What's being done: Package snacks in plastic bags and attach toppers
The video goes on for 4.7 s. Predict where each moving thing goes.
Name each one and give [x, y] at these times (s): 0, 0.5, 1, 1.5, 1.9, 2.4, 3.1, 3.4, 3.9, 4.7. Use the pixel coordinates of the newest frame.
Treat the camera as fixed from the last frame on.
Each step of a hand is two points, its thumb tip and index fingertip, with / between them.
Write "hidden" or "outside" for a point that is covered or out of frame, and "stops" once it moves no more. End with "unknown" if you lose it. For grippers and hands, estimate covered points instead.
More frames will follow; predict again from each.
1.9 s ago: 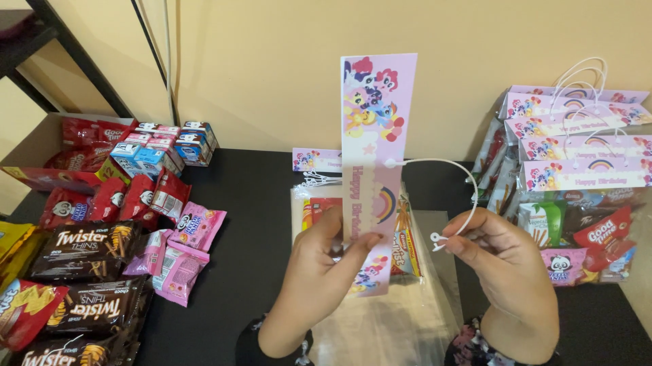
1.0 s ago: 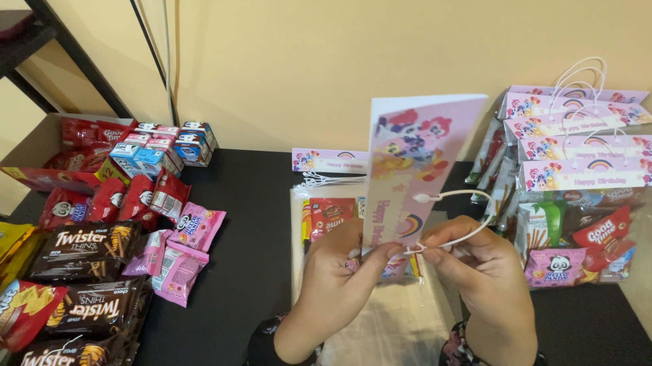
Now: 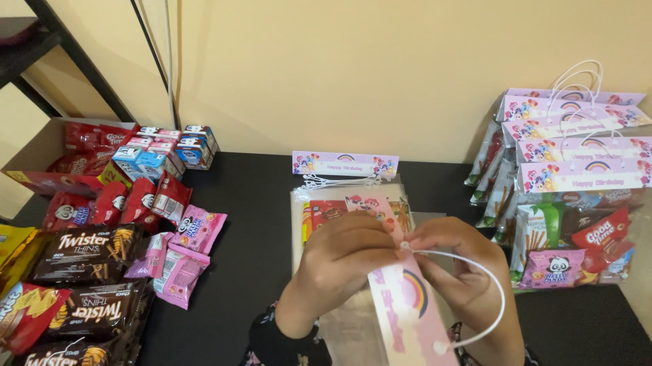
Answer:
pink Happy Birthday topper card: [395, 285] [398, 319] [399, 325] [400, 331] [399, 333] [397, 329] [383, 314] [386, 314] [386, 305] [376, 206]
white plastic loop handle: [502, 295] [510, 334] [510, 345] [510, 351] [509, 352] [505, 348] [484, 328] [484, 328] [486, 319] [447, 195]
left hand: [398, 253]/[402, 254] [395, 282]/[403, 283] [407, 288]/[410, 290] [408, 290]/[409, 297] [407, 295]/[408, 302] [405, 287]/[406, 286] [400, 268]/[391, 273] [397, 273]/[392, 275] [387, 264]/[392, 265] [389, 236]/[394, 232]
right hand: [415, 254]/[414, 251] [418, 283]/[423, 276] [422, 293]/[421, 286] [419, 300]/[423, 293] [420, 308]/[422, 295] [430, 294]/[425, 290] [420, 274]/[429, 272] [421, 275]/[421, 271] [421, 266]/[424, 260] [397, 244]/[397, 242]

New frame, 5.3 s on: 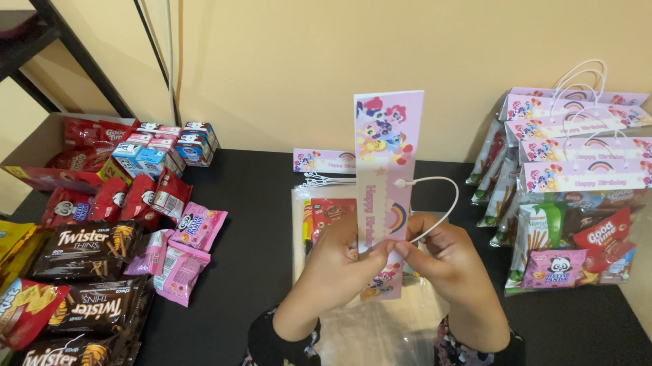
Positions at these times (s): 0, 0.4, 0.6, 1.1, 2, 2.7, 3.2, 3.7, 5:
pink Happy Birthday topper card: [383, 206] [372, 207] [374, 210] [375, 209] [451, 270] stops
white plastic loop handle: [456, 196] [441, 204] [444, 211] [437, 207] [486, 261] [483, 270] stops
clear plastic bag filled with snacks: [341, 211] [341, 211] [341, 211] [341, 211] [341, 211] [341, 211] [365, 259] [365, 260] [364, 250]
left hand: [393, 239]/[396, 237] [381, 219]/[386, 214] [383, 219]/[392, 216] [382, 219]/[388, 211] [300, 252]/[304, 227] [293, 333]/[298, 318] [298, 337]/[300, 319] [296, 320]/[295, 313] [298, 288]/[292, 277]
right hand: [399, 244]/[402, 246] [424, 239]/[414, 227] [449, 218]/[440, 215] [454, 215]/[457, 204] [466, 270]/[463, 269] [451, 334]/[440, 315] [439, 341]/[435, 333] [456, 327]/[447, 323] [425, 298]/[426, 285]

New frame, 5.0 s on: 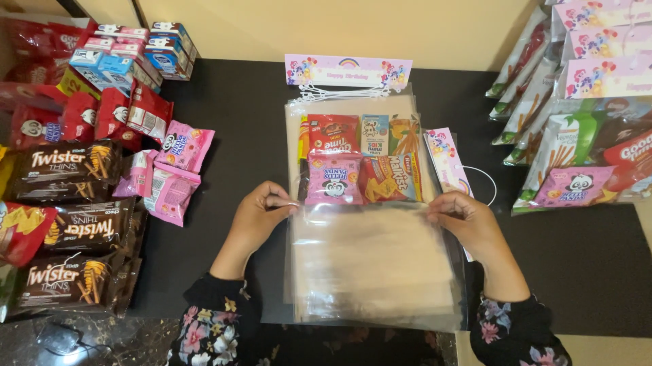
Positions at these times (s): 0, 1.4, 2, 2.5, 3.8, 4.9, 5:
clear plastic bag filled with snacks: [364, 167] [363, 173] [362, 168] [369, 173] [366, 170] [366, 179] [362, 183]
left hand: [295, 209]/[288, 197] [291, 216]/[297, 217] [296, 207]/[300, 200] [276, 197]/[285, 194] [297, 203]/[300, 198] [312, 254]/[307, 231] [309, 265]/[305, 248]
right hand: [427, 218]/[429, 205] [435, 213]/[433, 212] [441, 202]/[437, 197] [453, 199]/[453, 192] [443, 210]/[441, 202] [440, 262]/[449, 231] [449, 267]/[456, 246]

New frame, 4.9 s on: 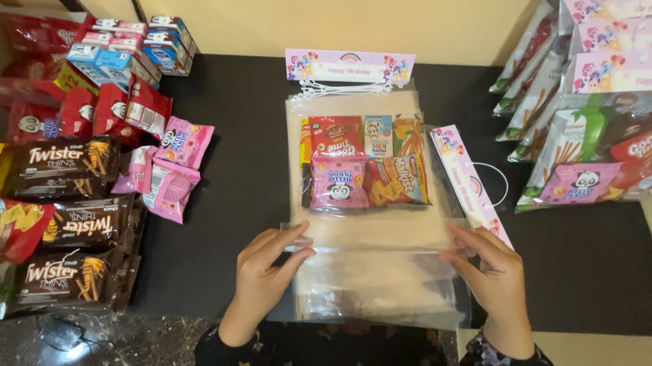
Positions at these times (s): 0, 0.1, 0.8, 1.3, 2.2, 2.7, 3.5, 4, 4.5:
left hand: [312, 250]/[306, 226] [309, 261]/[305, 243] [296, 276]/[289, 268] [291, 255]/[292, 260] [295, 258]/[294, 256] [291, 242]/[279, 239] [296, 241]/[300, 235] [289, 223]/[289, 212] [344, 233]/[349, 223]
right hand: [442, 258]/[452, 226] [451, 263]/[459, 241] [453, 271]/[450, 270] [455, 261]/[448, 259] [448, 252]/[440, 246] [446, 240]/[456, 229] [442, 241]/[432, 233] [439, 223]/[438, 214] [439, 215]/[430, 210]

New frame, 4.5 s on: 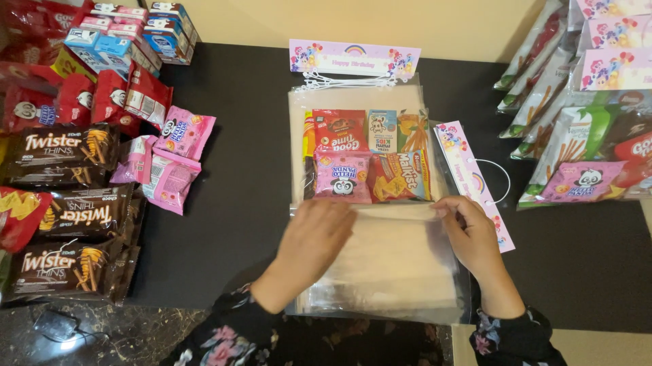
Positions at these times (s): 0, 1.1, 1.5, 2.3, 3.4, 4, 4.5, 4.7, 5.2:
pink Happy Birthday topper card: [473, 184] [473, 184] [473, 184] [473, 184] [488, 236] [488, 232] [450, 221] [440, 222] [437, 221]
white plastic loop handle: [509, 180] [509, 180] [509, 180] [509, 180] [512, 267] [504, 263] [468, 244] [455, 246] [451, 248]
left hand: [349, 226]/[354, 216] [334, 215]/[339, 208] [311, 225]/[325, 216] [369, 216]/[371, 214] [356, 212]/[363, 213] [353, 211]/[364, 217] [355, 212]/[366, 216] [355, 213]/[363, 217] [317, 225]/[320, 214]
right hand: [443, 211]/[435, 206] [420, 213]/[416, 210] [437, 217]/[429, 215] [428, 223]/[427, 211] [545, 238]/[535, 237] [549, 243]/[531, 238] [502, 229]/[490, 222] [486, 229]/[474, 222] [483, 230]/[471, 222]

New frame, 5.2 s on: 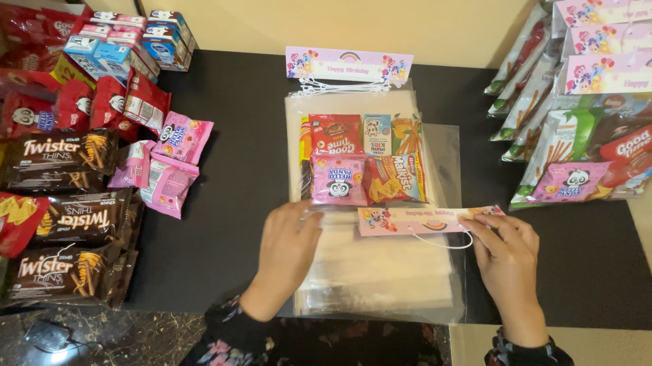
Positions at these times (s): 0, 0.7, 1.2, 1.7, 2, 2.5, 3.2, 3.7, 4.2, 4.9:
pink Happy Birthday topper card: [432, 221] [403, 219] [377, 219] [365, 221] stops
white plastic loop handle: [446, 247] [417, 242] [387, 239] [373, 249] [373, 256] [372, 260] [373, 262] [372, 262] [372, 262] [368, 258]
left hand: [314, 226]/[317, 215] [299, 247]/[285, 214] [293, 251]/[284, 216] [307, 247]/[304, 221] [308, 247]/[302, 219] [308, 248]/[303, 221] [307, 244]/[302, 223] [306, 241]/[303, 224] [307, 239]/[302, 222] [306, 244]/[296, 222]
right hand: [476, 229]/[465, 220] [449, 229]/[437, 220] [424, 229]/[409, 219] [408, 231]/[399, 221] [432, 235]/[448, 207] [427, 239]/[442, 209] [428, 237]/[434, 220] [427, 236]/[434, 219] [406, 234]/[396, 220] [369, 216]/[375, 217]

